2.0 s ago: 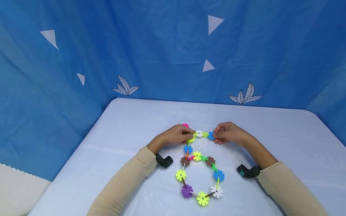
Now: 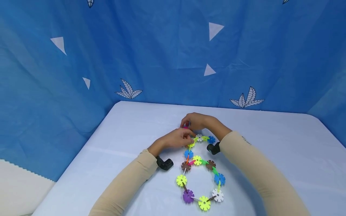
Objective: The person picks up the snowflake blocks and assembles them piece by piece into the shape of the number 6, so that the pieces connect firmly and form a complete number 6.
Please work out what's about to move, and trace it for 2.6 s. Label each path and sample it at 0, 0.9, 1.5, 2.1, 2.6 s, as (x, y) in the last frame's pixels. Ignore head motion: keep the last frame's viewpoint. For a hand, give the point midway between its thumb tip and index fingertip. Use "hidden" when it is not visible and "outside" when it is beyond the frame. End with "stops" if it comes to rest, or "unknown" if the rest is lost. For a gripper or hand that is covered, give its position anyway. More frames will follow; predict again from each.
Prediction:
pink snowflake block: (186, 127) (216, 134) (219, 141) stops
right hand: (184, 130) (218, 134) (222, 142) stops

